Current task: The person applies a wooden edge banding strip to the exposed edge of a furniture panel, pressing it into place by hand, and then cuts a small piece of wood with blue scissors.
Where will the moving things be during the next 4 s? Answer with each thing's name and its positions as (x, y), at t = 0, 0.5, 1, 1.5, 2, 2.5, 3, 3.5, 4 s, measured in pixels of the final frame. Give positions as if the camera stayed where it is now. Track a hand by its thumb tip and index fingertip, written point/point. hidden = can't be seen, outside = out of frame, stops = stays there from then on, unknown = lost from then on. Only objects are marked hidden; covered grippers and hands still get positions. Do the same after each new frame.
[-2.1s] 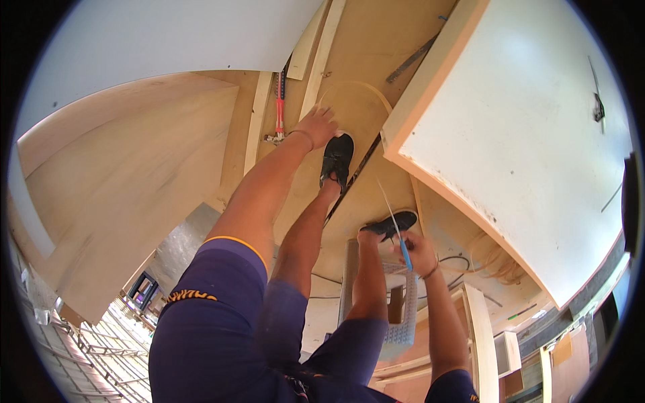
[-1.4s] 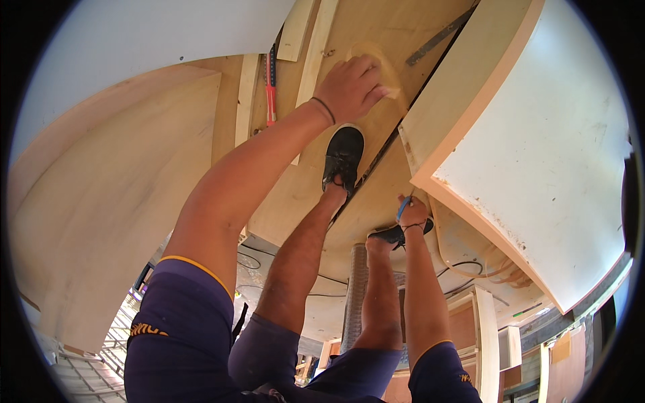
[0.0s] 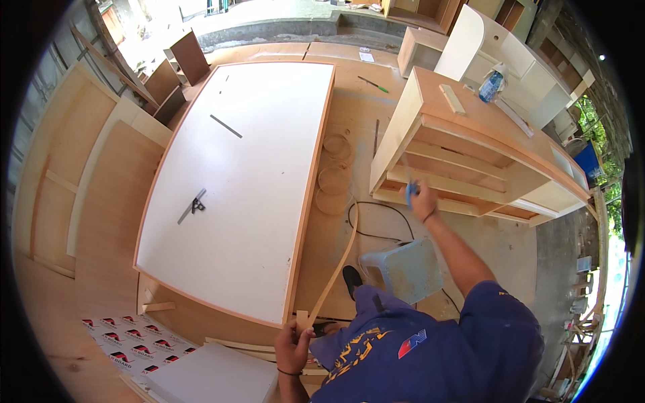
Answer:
blue-handled scissors: (410, 186) (440, 108) (427, 100) (443, 103) stops
long wooden edge banding strip: (341, 264) (363, 243) (377, 242) (359, 271) (353, 301) (263, 311) (304, 313) (242, 315) (313, 322)
left hand: (309, 330)/(302, 323) (337, 313)/(300, 300) (340, 294)/(321, 281) (325, 261)/(310, 246) (345, 331)/(342, 317) (228, 309)/(215, 279) (307, 318)/(299, 316) (223, 351)/(236, 344) (329, 339)/(317, 347)
right hand: (402, 190)/(414, 185) (431, 104)/(436, 105) (429, 97)/(432, 95) (386, 252)/(365, 240) (368, 282)/(357, 278) (303, 321)/(299, 313) (327, 306)/(317, 297) (304, 323)/(295, 318) (338, 297)/(330, 289)

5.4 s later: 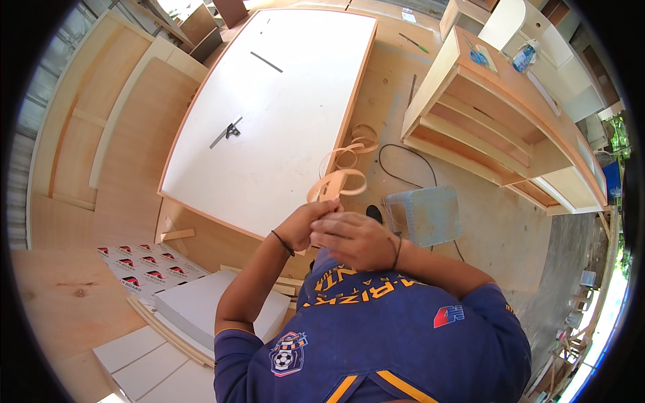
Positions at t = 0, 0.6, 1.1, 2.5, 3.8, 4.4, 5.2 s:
long wooden edge banding strip: (338, 186) (340, 211) (317, 205) (341, 223) (284, 163) (318, 196) (293, 176)
left hand: (333, 197)/(340, 212) (293, 162)/(312, 175) (346, 207)/(329, 232) (359, 236)/(344, 247) (287, 145)/(301, 155) (340, 199)/(329, 221) (330, 192)/(308, 197)
right hand: (338, 253)/(322, 235) (344, 188)/(331, 192) (371, 208)/(363, 200) (381, 148)/(381, 131) (339, 202)/(337, 200) (363, 177)/(361, 168) (375, 184)/(371, 178)

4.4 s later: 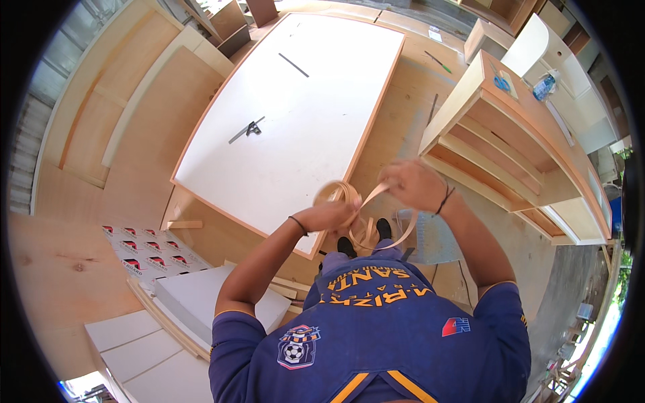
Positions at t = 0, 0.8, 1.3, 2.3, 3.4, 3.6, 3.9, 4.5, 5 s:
long wooden edge banding strip: (341, 201) (317, 179) (371, 227) (334, 180) (328, 205) (324, 209) (338, 226) (356, 173) (317, 189)
left hand: (362, 207)/(348, 227) (351, 200)/(328, 202) (365, 245)/(349, 261) (294, 162)/(303, 192) (344, 222)/(333, 223) (336, 232)/(330, 234) (349, 226)/(341, 236) (350, 167)/(356, 189) (356, 207)/(327, 219)
right hand: (386, 188)/(385, 179) (396, 196)/(393, 190) (391, 176)/(388, 156) (385, 165)/(376, 161) (398, 196)/(386, 197) (416, 155)/(413, 155) (352, 236)/(344, 213) (373, 199)/(364, 192) (378, 216)/(374, 205)

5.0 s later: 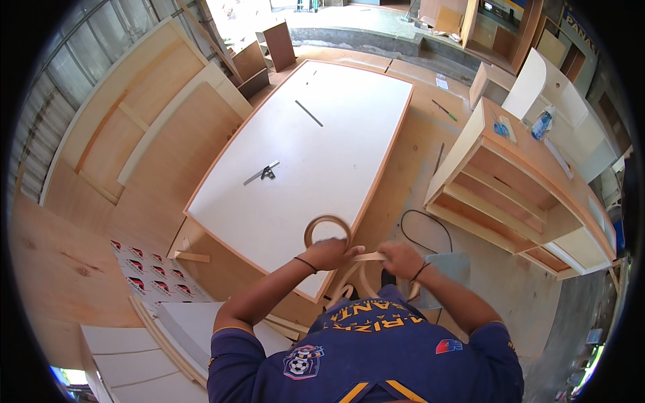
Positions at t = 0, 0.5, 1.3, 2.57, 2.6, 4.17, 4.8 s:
long wooden edge banding strip: (329, 235) (365, 246) (245, 207) (308, 176) (314, 176) (409, 194) (410, 179)
left hand: (363, 252)/(336, 263) (341, 220)/(353, 241) (268, 182)/(277, 195) (368, 166)/(362, 177) (371, 171)/(359, 182) (444, 230)/(414, 224) (443, 196)/(416, 205)
right hand: (383, 261)/(381, 252) (371, 241)/(366, 237) (439, 242)/(438, 241) (368, 235)/(367, 225) (377, 236)/(375, 226) (470, 208)/(468, 205) (477, 212)/(478, 213)

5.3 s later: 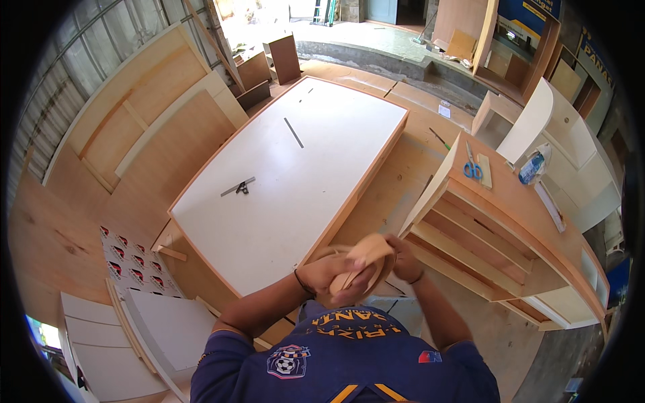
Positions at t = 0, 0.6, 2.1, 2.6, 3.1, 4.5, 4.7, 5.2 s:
long wooden edge banding strip: (363, 264) (339, 232) (271, 211) (316, 262) (343, 285) (345, 250) (350, 265) (394, 250)
left hand: (359, 254)/(354, 281) (371, 261)/(340, 258) (309, 213)/(296, 229) (338, 259)/(331, 279) (347, 269)/(340, 286) (350, 239)/(341, 236) (358, 257)/(351, 247) (364, 240)/(368, 242)
right hand: (375, 255)/(373, 241) (361, 278)/(364, 270) (363, 271)/(356, 273) (405, 226)/(378, 236) (357, 277)/(350, 262) (377, 259)/(383, 249) (382, 276)/(388, 250) (410, 259)/(406, 253)

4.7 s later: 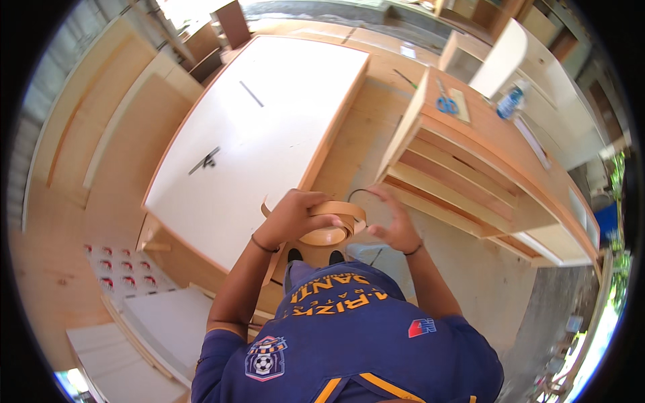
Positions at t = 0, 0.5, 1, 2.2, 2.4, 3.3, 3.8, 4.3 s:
long wooden edge banding strip: (328, 222) (376, 198) (370, 194) (363, 190) (441, 144) (494, 127) (502, 131) (502, 131)
left hand: (336, 211)/(327, 201) (340, 191)/(345, 192) (338, 194)/(340, 189) (319, 174)/(324, 176) (289, 188)/(294, 186) (256, 290)/(257, 294) (254, 282)/(259, 286) (266, 307)/(265, 316)
right hand: (366, 228)/(369, 197) (395, 206)/(390, 199) (393, 198)/(387, 199) (391, 199)/(384, 199) (456, 168)/(449, 164) (502, 135)/(500, 147) (465, 124)/(469, 117) (466, 117)/(473, 109)

